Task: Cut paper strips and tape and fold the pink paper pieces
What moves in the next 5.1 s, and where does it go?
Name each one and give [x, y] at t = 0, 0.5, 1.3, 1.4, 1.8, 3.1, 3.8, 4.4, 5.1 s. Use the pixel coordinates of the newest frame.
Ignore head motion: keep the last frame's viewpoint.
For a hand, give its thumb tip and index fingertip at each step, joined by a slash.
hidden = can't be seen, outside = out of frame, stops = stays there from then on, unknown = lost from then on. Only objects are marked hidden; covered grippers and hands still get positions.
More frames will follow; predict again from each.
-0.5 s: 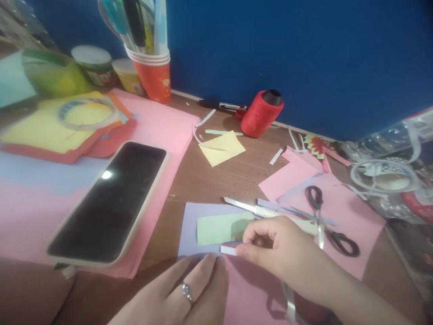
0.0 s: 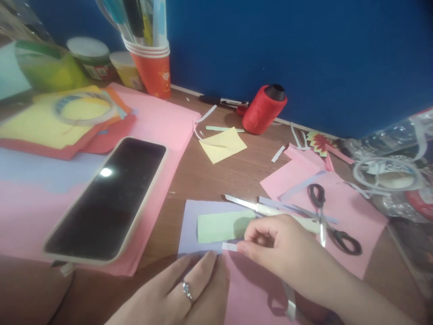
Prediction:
left hand: [208, 295]/[226, 285] [208, 294]/[228, 281] [208, 297]/[229, 280] [208, 298]/[228, 282] [214, 306]/[229, 279] [221, 318]/[228, 282] [222, 319]/[230, 280] [224, 324]/[231, 281] [225, 324]/[233, 281]
right hand: [243, 246]/[257, 260] [244, 246]/[258, 260] [241, 248]/[256, 260] [240, 251]/[248, 256] [238, 257]/[241, 259] [234, 241]/[248, 258] [236, 240]/[254, 257] [237, 241]/[249, 257] [237, 240]/[246, 256]

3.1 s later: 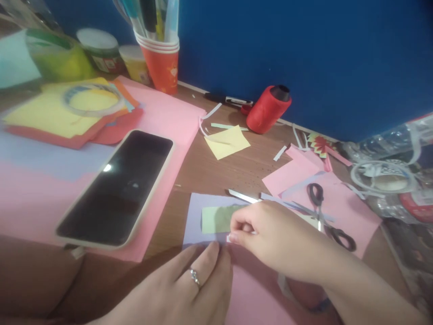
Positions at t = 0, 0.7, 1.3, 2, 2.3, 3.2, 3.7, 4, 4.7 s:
pink paper sheet: [264, 293] [264, 293] [264, 293] [264, 293] [264, 293] [264, 293] outside outside [258, 290]
roll of white double-sided tape: [301, 289] [295, 287] [295, 287] [294, 286] [294, 287] [307, 297] [324, 311] [332, 307] [290, 276]
left hand: [223, 303]/[230, 271] [224, 304]/[232, 269] [226, 309]/[233, 270] [227, 309]/[235, 271] [224, 305]/[235, 271] [219, 289]/[223, 283] [237, 231]/[231, 246] [265, 207]/[251, 217] [227, 206]/[214, 217]
right hand: [237, 233]/[250, 249] [239, 232]/[256, 247] [240, 233]/[251, 248] [239, 232]/[248, 247] [240, 233]/[249, 247] [251, 234]/[267, 246] [271, 237]/[253, 250] [301, 233]/[264, 205] [263, 222]/[263, 221]

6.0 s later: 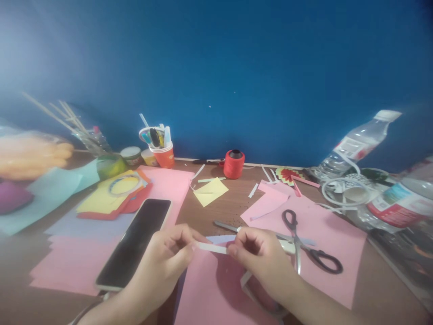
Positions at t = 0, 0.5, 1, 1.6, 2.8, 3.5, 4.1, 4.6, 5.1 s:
pink paper sheet: [220, 292] [221, 294] [219, 295] [220, 298] [214, 298] [212, 299] [204, 297] [199, 293] [199, 292]
roll of white double-sided tape: [262, 294] [265, 292] [264, 292] [266, 291] [264, 291] [266, 290] [264, 289] [265, 283] [267, 282]
right hand: [229, 245]/[243, 258] [230, 247]/[243, 257] [227, 248]/[242, 258] [230, 250]/[242, 260] [228, 250]/[234, 260] [229, 251]/[234, 259] [227, 247]/[239, 248] stops

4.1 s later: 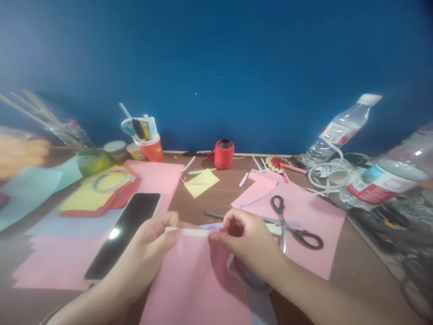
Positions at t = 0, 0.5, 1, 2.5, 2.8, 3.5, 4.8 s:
pink paper sheet: [194, 282] [189, 280] [190, 278] [194, 288] [186, 289] [178, 314] [175, 317]
roll of white double-sided tape: [249, 269] [250, 264] [252, 263] [254, 264] [249, 259] [236, 259] hidden
right hand: [214, 234]/[227, 234] [217, 232]/[225, 236] [218, 231]/[227, 236] [212, 238]/[228, 240] [212, 241]/[232, 247] [209, 263]/[216, 259] [213, 255]/[219, 259]

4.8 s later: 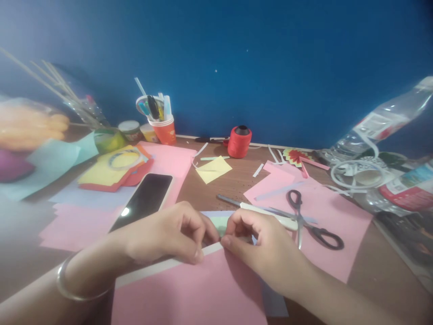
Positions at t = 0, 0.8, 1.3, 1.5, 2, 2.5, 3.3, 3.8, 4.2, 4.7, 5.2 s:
pink paper sheet: [188, 293] [193, 303] [192, 300] [189, 299] [192, 292] [187, 288] [182, 283] [186, 281] [187, 281] [182, 285] [179, 282]
left hand: [202, 264]/[191, 261] [208, 257]/[206, 253] [212, 244]/[206, 254] [211, 240]/[204, 253] [224, 247]/[209, 251] [216, 247]/[206, 256] [207, 233]/[205, 235] [210, 238]/[208, 242] [212, 238]/[210, 241] [219, 235]/[212, 245] [214, 235]/[210, 245]
right hand: [226, 239]/[232, 244] [237, 239]/[231, 244] [235, 243]/[230, 246] [237, 246]/[229, 243] [239, 244]/[231, 241] [239, 245]/[237, 248] [235, 230]/[228, 220] [231, 234]/[230, 223] [232, 232]/[232, 223] [242, 239]/[235, 236] [243, 239]/[235, 229]

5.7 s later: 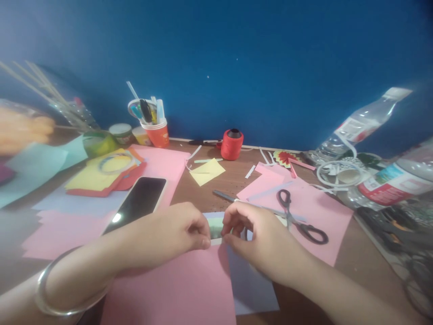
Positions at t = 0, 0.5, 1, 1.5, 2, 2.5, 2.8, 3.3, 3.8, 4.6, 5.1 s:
pink paper sheet: [173, 287] [172, 292] [171, 298] [173, 302] [159, 315] [160, 313] [165, 317] [245, 292] [239, 276] [236, 290] [228, 300]
roll of white double-sided tape: [245, 237] [245, 239] [256, 254] [246, 250] [246, 250] [246, 250] [245, 251] [239, 216] [221, 203] [220, 211] [221, 218]
black-handled scissors: [291, 218] [291, 218] [291, 218] [297, 222] [292, 217] [293, 221] [309, 232] [293, 263] [268, 237] [258, 237] [254, 241]
left hand: [203, 237]/[198, 254] [205, 237]/[203, 255] [216, 250]/[210, 259] [209, 242]/[216, 241] [207, 270]/[225, 261] [194, 293]/[220, 282] [199, 288]/[236, 275] [219, 240]/[228, 193] [212, 231]/[216, 178] [218, 251]/[224, 187] [218, 256]/[224, 183]
right hand: [236, 239]/[227, 230] [234, 239]/[227, 233] [233, 219]/[234, 210] [299, 208]/[280, 203] [317, 227]/[283, 201] [318, 226]/[307, 221] [309, 240]/[306, 234] [302, 311]/[309, 283] [279, 283]/[297, 247] [266, 296]/[288, 255] [263, 302]/[287, 259]

